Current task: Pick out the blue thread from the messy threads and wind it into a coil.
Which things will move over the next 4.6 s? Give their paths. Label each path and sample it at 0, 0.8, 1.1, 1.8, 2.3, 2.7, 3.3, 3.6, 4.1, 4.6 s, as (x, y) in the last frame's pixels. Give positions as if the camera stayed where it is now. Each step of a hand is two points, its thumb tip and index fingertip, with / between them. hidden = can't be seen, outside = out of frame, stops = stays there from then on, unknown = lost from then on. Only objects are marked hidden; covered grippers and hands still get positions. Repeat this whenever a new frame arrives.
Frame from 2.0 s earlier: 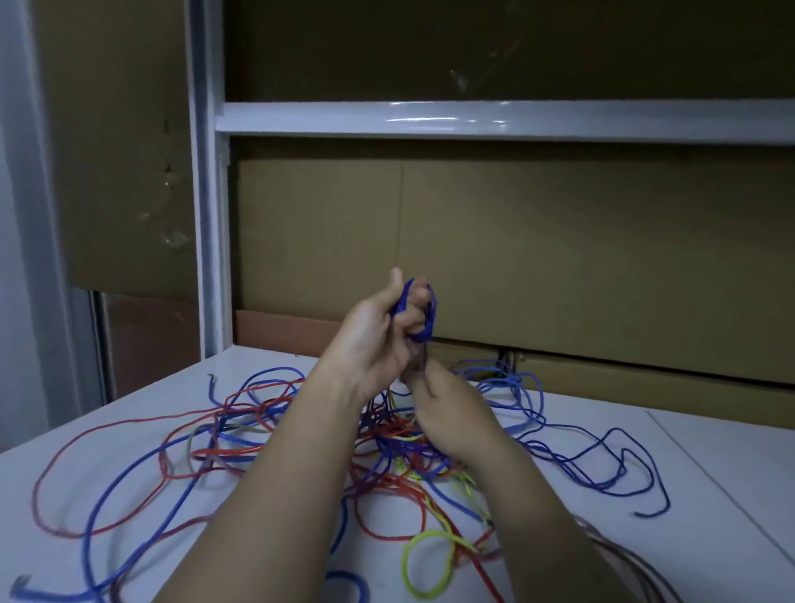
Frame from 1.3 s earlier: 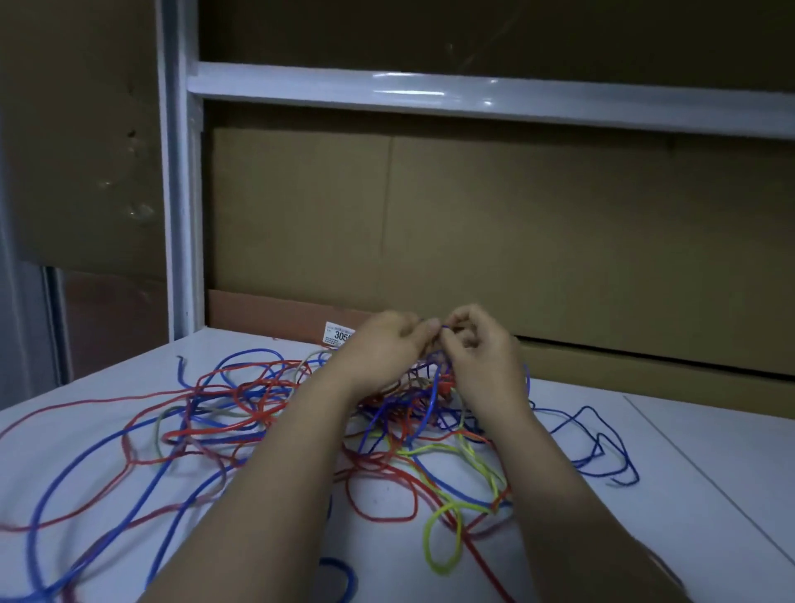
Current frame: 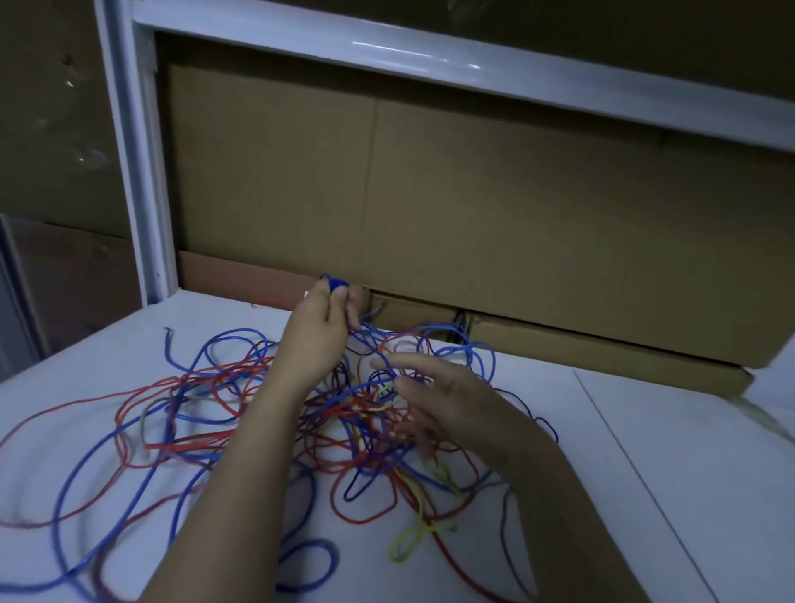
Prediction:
dark blue thread: (335, 287) (403, 355) (420, 338) (371, 348) (374, 393) (352, 371) (367, 335) (351, 338) (345, 339) (395, 334)
left hand: (338, 283)/(348, 303) (397, 341)/(390, 384) (411, 310)/(432, 369) (377, 357)/(377, 391) (376, 398)/(362, 423) (350, 363)/(351, 402) (356, 329)/(360, 367) (344, 299)/(373, 335) (344, 344)/(342, 368) (380, 302)/(377, 359)
right hand: (391, 378)/(368, 371) (444, 357)/(460, 372) (428, 326)/(405, 330) (370, 452)/(389, 476) (386, 399)/(387, 371) (369, 394)/(365, 406) (389, 346)/(385, 356) (364, 381)/(369, 378) (379, 405)/(369, 410) (437, 325)/(435, 340)

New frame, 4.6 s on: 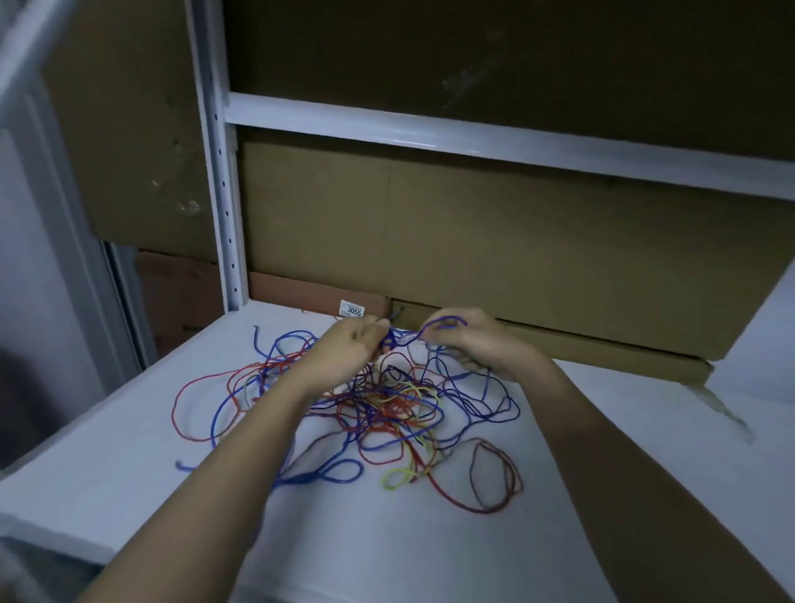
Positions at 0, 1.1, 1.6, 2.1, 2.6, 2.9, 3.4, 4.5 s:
dark blue thread: (395, 336) (389, 350) (309, 364) (275, 354) (264, 338) (277, 339) (320, 324) (668, 498)
left hand: (386, 318)/(383, 349) (390, 347)/(396, 370) (313, 346)/(312, 372) (284, 322)/(262, 353) (273, 308)/(269, 335) (281, 317)/(279, 340) (315, 299)/(314, 317) (609, 443)/(595, 443)
right hand: (421, 330)/(420, 339) (405, 399)/(396, 402) (327, 347)/(314, 339) (284, 350)/(280, 329) (283, 327)/(268, 307) (302, 327)/(288, 317) (326, 309)/(316, 301) (695, 509)/(677, 490)

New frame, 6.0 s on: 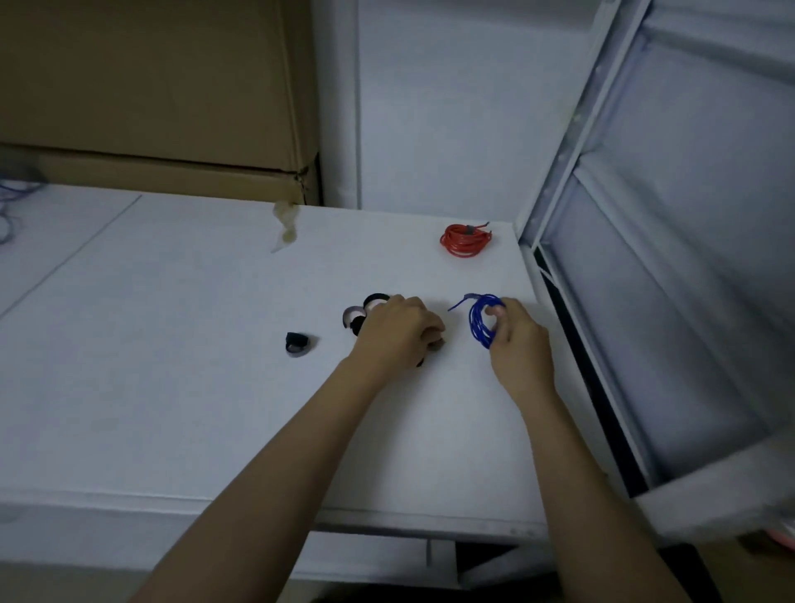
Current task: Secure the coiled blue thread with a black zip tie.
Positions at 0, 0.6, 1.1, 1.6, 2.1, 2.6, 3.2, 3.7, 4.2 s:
dark blue thread: (484, 320) (475, 313) (452, 310) (433, 315) (434, 300) (432, 298) (429, 296) stops
black strap tie: hidden (470, 308) (462, 305) (454, 272) (456, 251) (458, 251) (462, 236) (458, 230) (455, 226)
left hand: (436, 327)/(443, 323) (448, 306)/(446, 310) (444, 298)/(442, 294) (419, 285)/(427, 285) (420, 273)/(427, 272) (414, 280)/(428, 253) (428, 274)/(436, 260) (437, 273)/(424, 254) (432, 259)/(422, 266)
right hand: (501, 315)/(486, 312) (488, 300)/(469, 304) (463, 297)/(448, 284) (441, 299)/(425, 295) (445, 285)/(426, 284) (443, 280)/(428, 278) (442, 275)/(427, 253) (441, 278)/(424, 241) (435, 275)/(428, 241)

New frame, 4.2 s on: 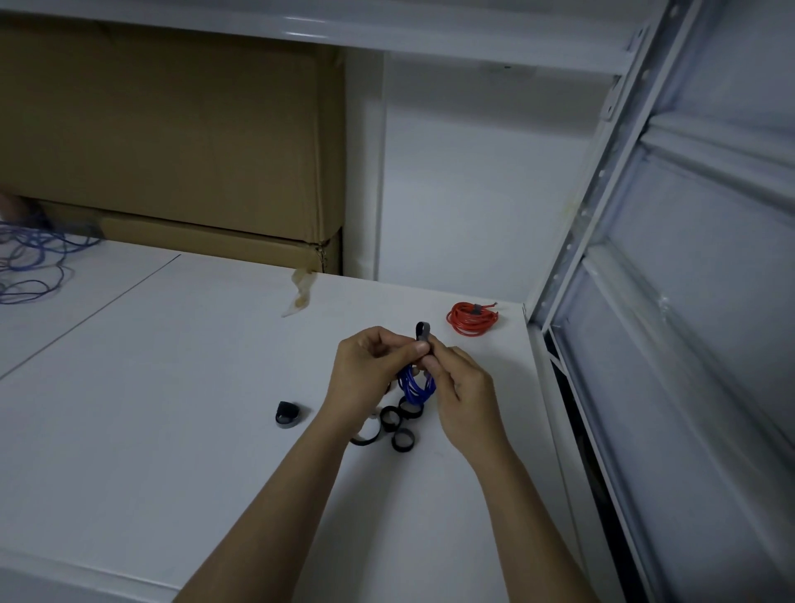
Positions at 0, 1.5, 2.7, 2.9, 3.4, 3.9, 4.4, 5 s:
dark blue thread: (416, 382) (421, 396) (439, 391) (435, 397) (433, 395) (433, 390) (430, 386) (422, 375)
black strap tie: (422, 333) (419, 353) (444, 365) (433, 367) (422, 365) (426, 362) (425, 356) (423, 342)
left hand: (425, 345)/(416, 350) (422, 342)/(424, 344) (427, 359)/(444, 349) (434, 368)/(438, 354) (428, 371)/(450, 324) (434, 373)/(433, 350) (418, 342)/(426, 355) (415, 330)/(422, 338)
right hand: (429, 359)/(424, 325) (428, 371)/(422, 341) (446, 360)/(441, 352) (439, 367)/(437, 357) (434, 364)/(421, 356) (438, 366)/(428, 356) (440, 362)/(434, 351) (434, 349)/(425, 339)

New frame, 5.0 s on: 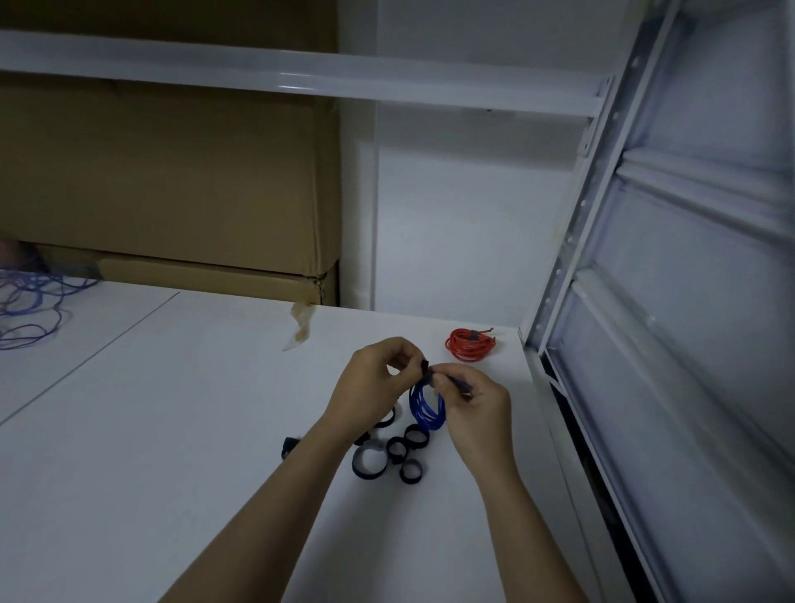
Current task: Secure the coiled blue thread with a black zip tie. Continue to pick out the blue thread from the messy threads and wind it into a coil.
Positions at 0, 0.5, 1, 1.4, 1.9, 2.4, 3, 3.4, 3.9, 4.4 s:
dark blue thread: (427, 404) (424, 388) (454, 361) (490, 380) (501, 374) (490, 363) hidden hidden hidden hidden
black strap tie: (426, 370) (429, 365) (455, 340) (489, 367) (495, 364) hidden hidden hidden hidden hidden
left hand: (417, 360)/(425, 367) (421, 366)/(418, 367) (448, 337)/(443, 339) (450, 343)/(448, 340) (468, 349)/(470, 332) (439, 323)/(437, 312) (9, 365)/outside outside outside outside
right hand: (437, 377)/(428, 368) (439, 366)/(430, 357) (468, 350)/(462, 334) (492, 357)/(500, 366) (480, 368)/(508, 376) (480, 357)/(490, 344) (140, 346)/(144, 323) outside outside outside

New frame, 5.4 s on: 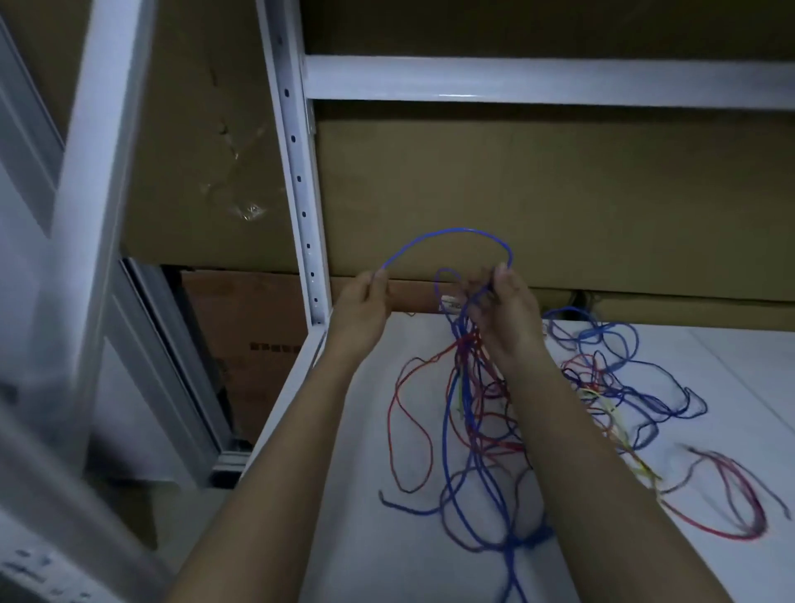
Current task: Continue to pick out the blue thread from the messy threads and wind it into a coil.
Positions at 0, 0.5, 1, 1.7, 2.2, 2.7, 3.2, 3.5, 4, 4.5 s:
thick blue thread: (453, 231) (421, 241) (386, 325) (423, 323) (424, 323) (433, 337) (432, 317) (456, 222) (482, 227) (406, 256)
left hand: (377, 269)/(385, 295) (377, 247)/(394, 274) (379, 265)/(395, 266) (423, 306)/(430, 331) (425, 291)/(436, 288) (428, 334)/(428, 338) (450, 306)/(446, 333) (438, 203)/(444, 233) (458, 229)/(453, 272) (407, 234)/(424, 226)
right hand: (492, 268)/(474, 275) (460, 316)/(454, 335) (423, 361)/(417, 377) (430, 323)/(436, 360) (428, 368)/(437, 377) (453, 364)/(449, 366) (461, 365)/(478, 374) (462, 385)/(465, 385) (591, 208)/(557, 222) (439, 358)/(452, 357)

